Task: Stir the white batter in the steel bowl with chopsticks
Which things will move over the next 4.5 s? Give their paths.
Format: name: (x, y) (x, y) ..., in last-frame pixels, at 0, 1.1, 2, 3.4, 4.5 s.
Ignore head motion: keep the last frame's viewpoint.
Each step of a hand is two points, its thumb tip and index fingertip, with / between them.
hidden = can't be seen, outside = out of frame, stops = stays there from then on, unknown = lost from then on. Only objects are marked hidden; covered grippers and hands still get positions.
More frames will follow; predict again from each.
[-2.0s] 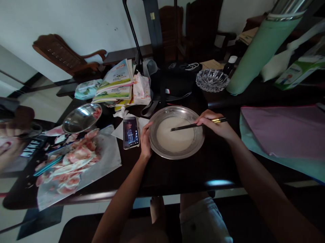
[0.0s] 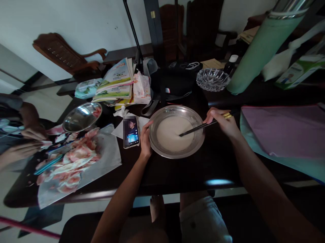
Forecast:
pair of black chopsticks with gold bands: (205, 125) (207, 125) (190, 129) (218, 122) (207, 129)
right hand: (207, 113)/(204, 124) (207, 112)/(204, 124) (187, 126)/(187, 133) (217, 107)/(212, 122) (207, 113)/(206, 127)

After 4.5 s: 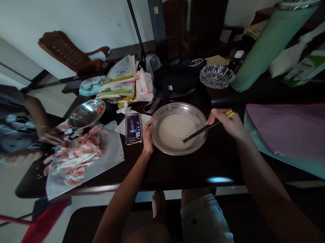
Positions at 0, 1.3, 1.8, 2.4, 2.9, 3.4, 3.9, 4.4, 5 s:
pair of black chopsticks with gold bands: (210, 126) (196, 126) (221, 122) (195, 125) (214, 125) (195, 125) (210, 126) (195, 124) (205, 128)
right hand: (211, 109)/(209, 124) (192, 125)/(192, 130) (220, 106)/(216, 121) (193, 123)/(192, 128) (216, 108)/(213, 124) (193, 123)/(192, 128) (212, 110)/(210, 125) (194, 122)/(193, 127) (206, 115)/(205, 127)

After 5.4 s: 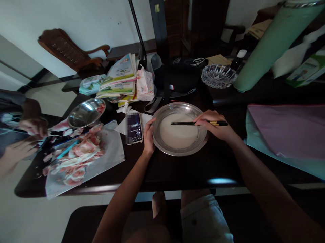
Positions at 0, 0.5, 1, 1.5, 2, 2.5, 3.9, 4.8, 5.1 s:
pair of black chopsticks with gold bands: (199, 124) (213, 125) (201, 123) (209, 128) (204, 122) (202, 129) (209, 119) (206, 121) (218, 123)
right hand: (197, 121)/(196, 126) (215, 110)/(212, 124) (199, 120)/(197, 125) (210, 115)/(208, 127) (203, 117)/(201, 125) (201, 121)/(200, 130) (207, 114)/(205, 123) (204, 116)/(203, 124) (218, 109)/(215, 124)

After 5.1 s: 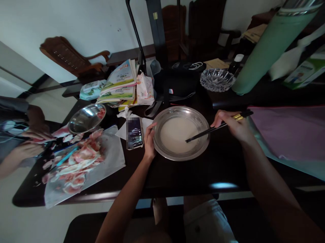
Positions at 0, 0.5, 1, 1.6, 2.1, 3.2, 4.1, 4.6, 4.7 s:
pair of black chopsticks with gold bands: (218, 127) (204, 126) (200, 133) (224, 125) (196, 130) (216, 125) (220, 126) (197, 130) (206, 125)
right hand: (219, 113)/(215, 127) (203, 122)/(202, 129) (198, 129)/(199, 136) (223, 110)/(220, 126) (193, 133)/(193, 136) (215, 116)/(211, 128) (219, 114)/(216, 128) (196, 130)/(195, 134) (205, 121)/(203, 129)

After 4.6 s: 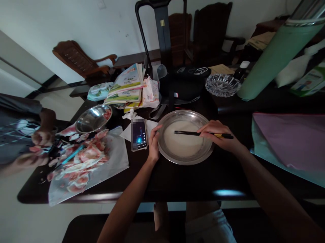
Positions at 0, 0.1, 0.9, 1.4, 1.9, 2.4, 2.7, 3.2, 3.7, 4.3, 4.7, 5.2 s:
pair of black chopsticks with gold bands: (203, 134) (211, 130) (210, 131) (207, 139) (221, 128) (201, 137) (222, 128) (202, 138) (228, 132) (220, 128) (214, 137) (225, 128)
right hand: (201, 134)/(200, 138) (210, 126)/(209, 134) (208, 127)/(207, 134) (209, 130)/(208, 141) (220, 120)/(216, 132) (200, 135)/(200, 141) (220, 119)/(216, 131) (201, 135)/(202, 141) (227, 118)/(225, 133) (219, 120)/(216, 131) (216, 124)/(215, 137) (224, 118)/(219, 131)

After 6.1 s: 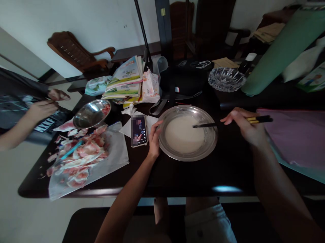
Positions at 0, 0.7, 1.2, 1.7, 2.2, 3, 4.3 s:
pair of black chopsticks with gold bands: (231, 123) (212, 124) (227, 131) (213, 125) (219, 133) (232, 127) (206, 131)
right hand: (229, 112)/(225, 125) (210, 121)/(208, 128) (228, 115)/(225, 131) (210, 121)/(208, 128) (223, 117)/(221, 132) (233, 112)/(228, 128) (206, 126)/(205, 134)

